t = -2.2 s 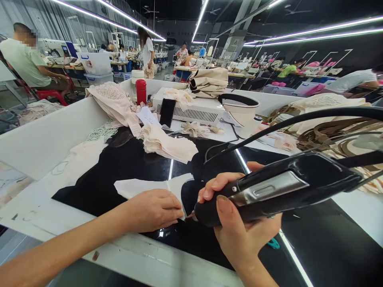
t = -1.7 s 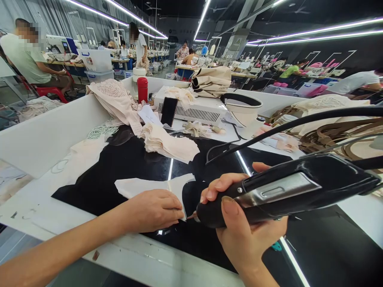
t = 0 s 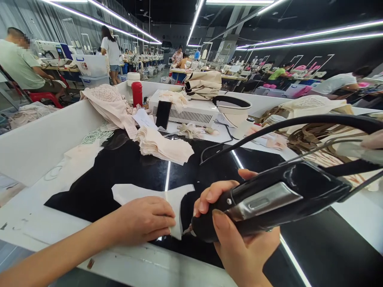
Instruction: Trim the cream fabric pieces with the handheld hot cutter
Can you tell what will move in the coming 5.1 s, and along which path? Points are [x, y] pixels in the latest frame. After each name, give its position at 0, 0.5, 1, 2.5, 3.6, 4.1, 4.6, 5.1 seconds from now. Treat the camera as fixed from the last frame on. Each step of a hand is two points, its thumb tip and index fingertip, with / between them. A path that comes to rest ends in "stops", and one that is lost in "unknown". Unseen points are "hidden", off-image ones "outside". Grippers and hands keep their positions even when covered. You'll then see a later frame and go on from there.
black handheld hot cutter: [266, 202] [286, 178] [271, 172] [271, 175] [271, 176] [277, 184] [289, 192] [293, 192]
cream fabric piece: [153, 199] [150, 215] [147, 213] [147, 214] [147, 213] [147, 214] [153, 217] [152, 217]
left hand: [173, 230]/[177, 227] [187, 221]/[191, 218] [185, 215]/[192, 211] [188, 218]/[193, 214] [187, 216]/[193, 214] [187, 217]/[192, 215] [180, 216]/[183, 218] [171, 217]/[180, 222]
right hand: [214, 200]/[243, 172] [234, 173]/[261, 168] [226, 171]/[249, 169] [221, 176]/[249, 171] [222, 174]/[252, 164] [229, 182]/[260, 163] [235, 186]/[267, 166] [235, 187]/[267, 167]

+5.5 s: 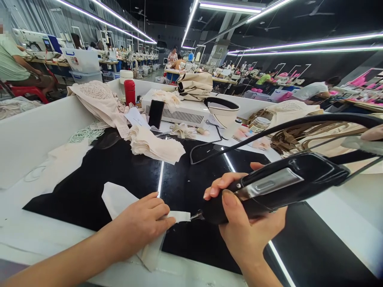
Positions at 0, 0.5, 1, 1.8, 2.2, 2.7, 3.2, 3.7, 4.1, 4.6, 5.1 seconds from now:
black handheld hot cutter: [272, 188] [273, 186] [270, 184] [259, 179] [257, 178] [254, 188] [266, 190] [280, 202] [296, 219] [301, 229] [302, 239]
left hand: [162, 219]/[174, 221] [167, 225]/[177, 226] [165, 224]/[178, 225] [163, 221]/[177, 222] [164, 221]/[176, 221] [164, 222]/[177, 222] [163, 221]/[177, 221] [139, 229]/[167, 212] [141, 225]/[166, 217] [143, 225]/[163, 215] [151, 230]/[170, 220]
right hand: [223, 183]/[252, 166] [219, 181]/[252, 162] [220, 180]/[251, 162] [215, 175]/[243, 158] [215, 176]/[244, 159] [205, 186]/[234, 168] [219, 185]/[246, 165] [219, 195]/[252, 177] [225, 205]/[263, 188] [220, 211]/[262, 192] [217, 217]/[261, 198]

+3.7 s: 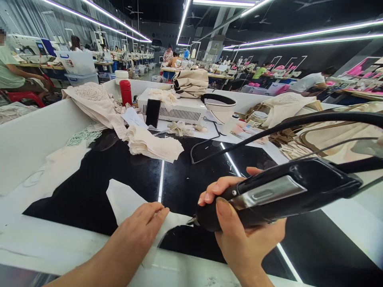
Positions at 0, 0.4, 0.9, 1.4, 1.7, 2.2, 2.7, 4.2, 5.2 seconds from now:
black handheld hot cutter: [275, 195] [291, 210] [296, 220] [297, 230] [292, 230] [245, 183] [241, 182] [250, 189] [238, 186]
left hand: [141, 229]/[167, 210] [143, 224]/[167, 215] [144, 224]/[163, 214] [152, 229]/[171, 219] [172, 259]/[177, 229] [174, 260]/[178, 228] [171, 260]/[176, 230] [162, 256]/[172, 231] [162, 256]/[173, 230]
right hand: [216, 191]/[248, 171] [222, 200]/[259, 181] [217, 206]/[258, 186] [215, 212]/[257, 192] [221, 213]/[259, 192] [197, 180]/[227, 162] [197, 181]/[225, 162] [201, 189]/[229, 166] [193, 187]/[221, 167]

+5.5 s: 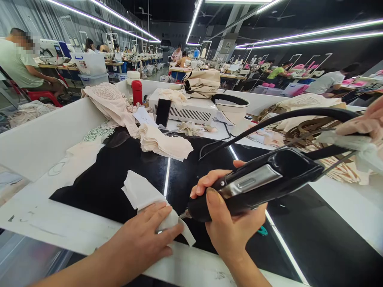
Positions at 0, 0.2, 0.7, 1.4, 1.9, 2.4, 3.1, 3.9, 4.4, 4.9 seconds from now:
black handheld hot cutter: [254, 183] [260, 188] [263, 192] [245, 178] [233, 169] [256, 160] [274, 177] [279, 179] [269, 187] [262, 170]
cream fabric piece: [154, 206] [154, 204] [153, 203] [153, 205] [153, 203] [153, 194] [155, 202] [155, 202] [153, 206] [154, 206]
left hand: [173, 246]/[181, 225] [169, 224]/[176, 216] [163, 224]/[176, 222] [171, 228]/[177, 226] [169, 232]/[176, 224] [153, 205]/[170, 201] [167, 201]/[175, 208] [177, 212]/[184, 211] [176, 221]/[184, 218] [176, 220]/[184, 218]
right hand: [204, 182]/[236, 164] [203, 186]/[239, 167] [205, 188]/[241, 170] [199, 177]/[226, 159] [192, 172]/[217, 155] [206, 164]/[232, 152] [221, 174]/[251, 169] [221, 177]/[253, 160] [220, 186]/[248, 165] [219, 173]/[244, 154]

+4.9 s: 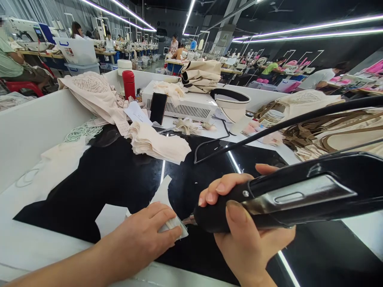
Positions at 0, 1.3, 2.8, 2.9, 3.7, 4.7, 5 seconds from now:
black handheld hot cutter: [292, 196] [276, 195] [272, 195] [272, 190] [255, 176] [234, 170] [236, 172]
cream fabric piece: [147, 217] [152, 235] [155, 234] [155, 234] [159, 234] stops
left hand: [172, 233]/[181, 230] [169, 240]/[176, 231] [166, 251]/[174, 219] [167, 250]/[174, 219] [170, 252]/[176, 220] [161, 208]/[167, 205] [154, 206]/[164, 208]
right hand: [229, 193]/[261, 168] [214, 194]/[245, 168] [210, 192]/[242, 167] [211, 190]/[245, 165] [200, 176]/[231, 155] [187, 171]/[216, 156] [188, 175]/[218, 154]

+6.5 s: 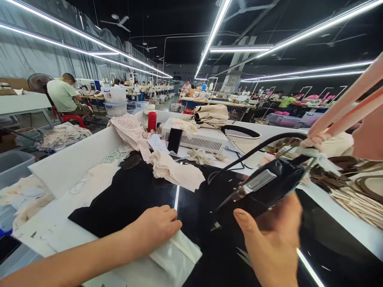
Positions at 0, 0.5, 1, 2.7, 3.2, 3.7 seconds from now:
black handheld hot cutter: [266, 188] [304, 189] stops
cream fabric piece: [174, 254] [188, 250] [175, 219] [177, 168] [175, 169] [176, 172]
left hand: [164, 228]/[171, 231] [195, 234]/[196, 246] [168, 185]/[173, 202] [166, 149]/[163, 149] unknown

